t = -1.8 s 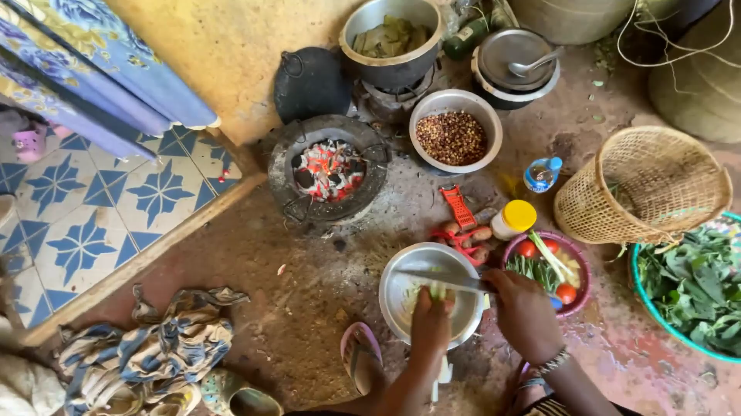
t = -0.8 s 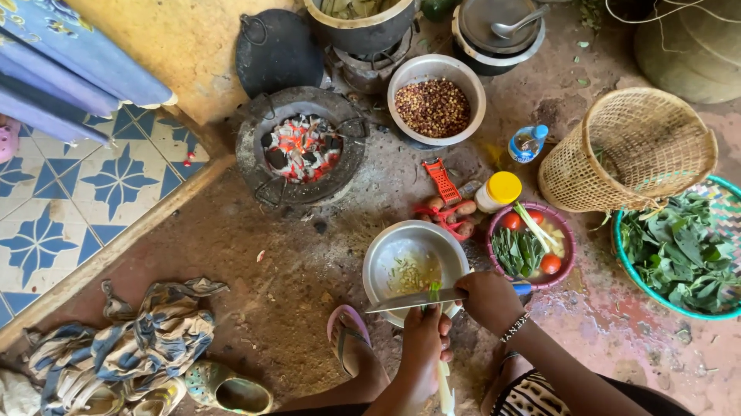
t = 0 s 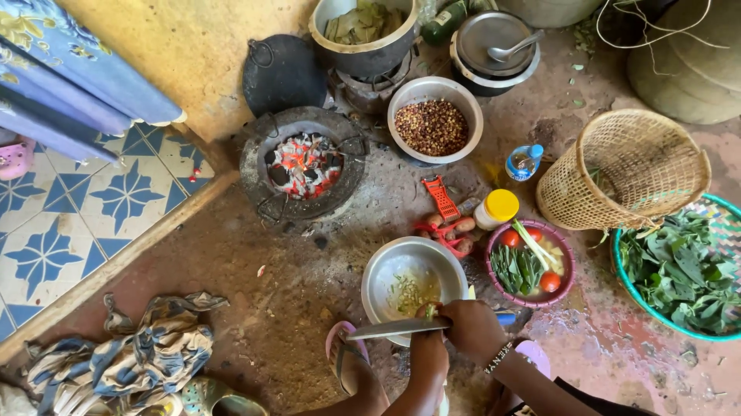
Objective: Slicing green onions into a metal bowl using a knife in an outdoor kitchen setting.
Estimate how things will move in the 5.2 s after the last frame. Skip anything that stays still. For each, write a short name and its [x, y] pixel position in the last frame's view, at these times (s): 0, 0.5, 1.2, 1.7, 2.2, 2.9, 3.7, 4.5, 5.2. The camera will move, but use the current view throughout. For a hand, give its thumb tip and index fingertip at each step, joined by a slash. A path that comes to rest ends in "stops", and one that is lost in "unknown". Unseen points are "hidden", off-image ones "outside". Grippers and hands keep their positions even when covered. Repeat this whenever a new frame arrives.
blue-handled knife: [426, 325] [447, 320] [442, 322] [461, 322] [443, 327] [452, 303] [433, 281] [441, 284] [442, 303]
bunch of green onion stalks: [434, 347] [445, 359] [436, 348] [442, 355] [446, 356] [443, 362] [432, 315] [427, 290] [439, 320]
left hand: [443, 319]/[433, 299] [440, 325]/[448, 315] [446, 317]/[449, 317] [445, 330]/[444, 317] [448, 336]/[453, 320] [436, 329]/[434, 313] [419, 284]/[420, 278] [430, 288]/[441, 300] [438, 328]/[449, 302]
right hand: [441, 318]/[438, 323] [471, 323]/[467, 329] [452, 322]/[451, 329] [486, 325]/[482, 328] [469, 334]/[462, 344] [459, 327]/[454, 337] [429, 325]/[440, 321] [434, 317]/[440, 318] [457, 296]/[451, 303]

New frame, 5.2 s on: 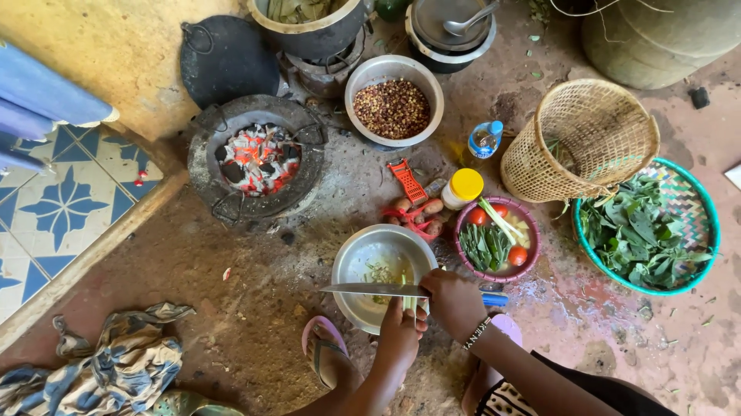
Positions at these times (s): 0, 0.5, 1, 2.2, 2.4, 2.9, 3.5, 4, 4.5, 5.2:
blue-handled knife: [411, 291] [414, 296] [411, 306] [412, 316] [417, 316] [428, 313] [421, 316] [416, 321] [423, 316] [408, 289]
bunch of green onion stalks: [409, 310] [411, 329] [412, 341] [409, 334] [407, 340] [405, 349] [409, 350] [406, 349] [404, 350] [402, 327]
left hand: [408, 317]/[418, 290] [411, 334]/[417, 284] [416, 333]/[415, 292] [407, 327]/[413, 293] [409, 331]/[413, 299] [408, 339]/[412, 309] [410, 335]/[418, 307] [410, 326]/[417, 313] [403, 325]/[411, 307] [391, 314]/[398, 302]
right hand: [425, 283]/[421, 290] [435, 291]/[427, 302] [424, 300]/[421, 305] [438, 313]/[424, 315] [433, 312]/[427, 318] [449, 312]/[447, 318] [438, 315]/[435, 318] [430, 319]/[427, 325] [443, 314]/[440, 322] [400, 309]/[401, 307]

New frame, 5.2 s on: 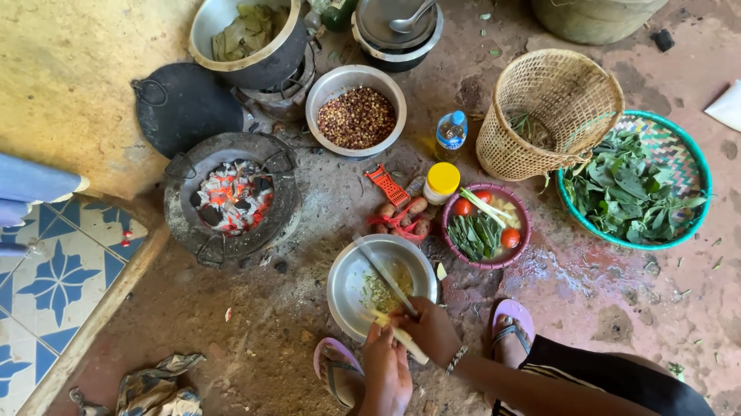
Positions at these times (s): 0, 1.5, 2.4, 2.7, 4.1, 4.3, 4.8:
blue-handled knife: [401, 297] [409, 313] [420, 318] [411, 331] [389, 292] [384, 297] [377, 282]
bunch of green onion stalks: [401, 336] [403, 345] [406, 352] [407, 356] [384, 336] [391, 328] [368, 298]
left hand: [387, 326]/[392, 312] [397, 321]/[406, 308] [412, 340]/[407, 322] [417, 341]/[417, 324] [349, 306]/[366, 299] [369, 310]/[376, 293] [379, 305]/[358, 285]
right hand: [396, 319]/[397, 316] [423, 309]/[423, 314] [435, 317]/[430, 316] [420, 329]/[417, 331] [390, 330]/[396, 317] [386, 321]/[394, 319] [378, 305]/[380, 306]

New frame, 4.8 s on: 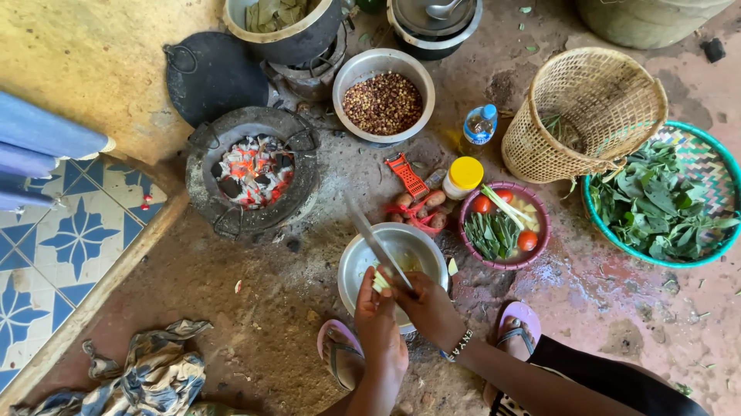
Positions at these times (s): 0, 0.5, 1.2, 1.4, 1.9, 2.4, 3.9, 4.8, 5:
blue-handled knife: [391, 268] [390, 274] [415, 252] [417, 249] [410, 273] [410, 306] [426, 306] [432, 308] [429, 312]
bunch of green onion stalks: [381, 283] [380, 281] [392, 284] [397, 285] [389, 283] [401, 301] [407, 323] stops
left hand: [391, 290]/[371, 269] [389, 285]/[403, 291] [397, 294]/[390, 268] [402, 284]/[408, 265] [392, 286]/[391, 270] [412, 309]/[414, 298] [411, 312]/[415, 304] [413, 318]/[416, 296] [411, 322]/[414, 300]
right hand: [390, 291]/[392, 292] [396, 295]/[405, 312] [395, 284]/[392, 275] [399, 280]/[395, 280] [430, 281]/[417, 288] [426, 294]/[427, 301] [441, 306]/[439, 311] [449, 310]/[442, 312] [443, 314]/[434, 317]

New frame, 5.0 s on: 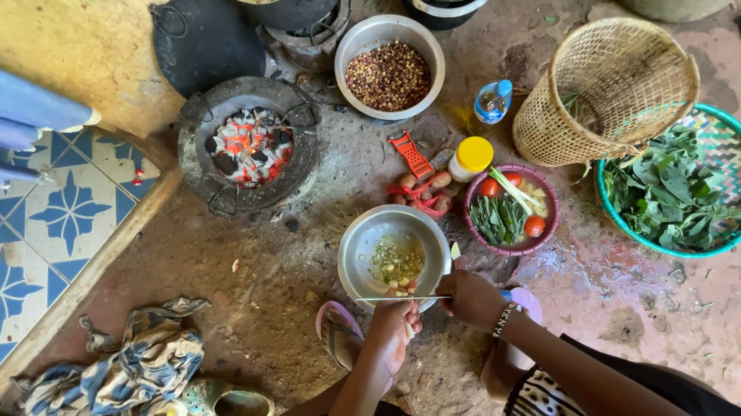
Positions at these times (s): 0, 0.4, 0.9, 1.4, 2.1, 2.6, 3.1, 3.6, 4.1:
bunch of green onion stalks: [405, 313] [413, 318] [404, 316] [406, 312] [412, 298] [411, 301] [393, 301] [401, 300] [409, 296]
left hand: [413, 307]/[416, 285] [425, 317]/[428, 302] [413, 316]/[405, 285] [415, 314]/[424, 299] [422, 313]/[428, 288] [425, 319]/[425, 299] [406, 310]/[405, 289] [411, 302]/[419, 288] [424, 314]/[424, 294]
right hand: [445, 300]/[435, 302] [432, 306]/[437, 317] [455, 299]/[451, 303] [450, 302]/[440, 309] [448, 298]/[444, 300] [438, 303]/[434, 303] [436, 292]/[419, 293] [437, 294]/[434, 302] [438, 295]/[439, 302]

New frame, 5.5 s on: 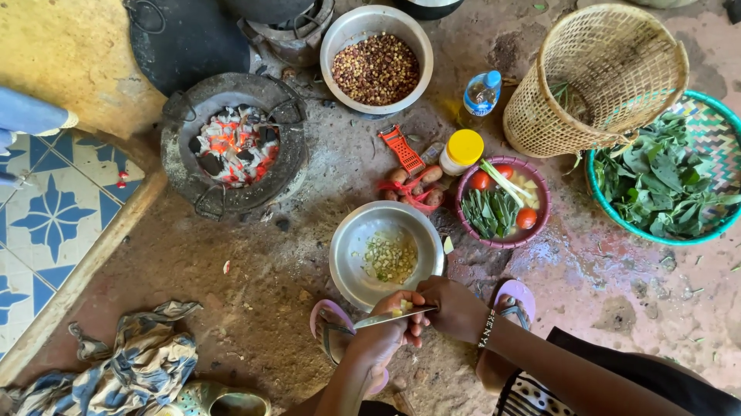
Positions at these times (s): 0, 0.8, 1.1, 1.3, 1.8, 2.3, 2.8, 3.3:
blue-handled knife: [417, 311] [421, 281] [415, 296] [411, 303] [419, 302] [416, 303] [420, 305] [428, 271]
bunch of green onion stalks: [402, 307] [387, 295] [393, 294] [399, 297] [405, 299] [399, 298] [408, 300] hidden
left hand: [414, 315]/[425, 304] [400, 312]/[404, 286] [398, 301]/[408, 287] [404, 310]/[423, 294] [416, 314]/[428, 298] [407, 301]/[418, 295] [411, 309]/[429, 303] [394, 294]/[378, 268]
right hand: [421, 309]/[422, 319] [438, 289]/[433, 295] [432, 295]/[425, 297] [426, 302]/[424, 308] [419, 302]/[426, 304] [428, 302]/[430, 309] [424, 301]/[428, 306] [450, 274]/[440, 275]

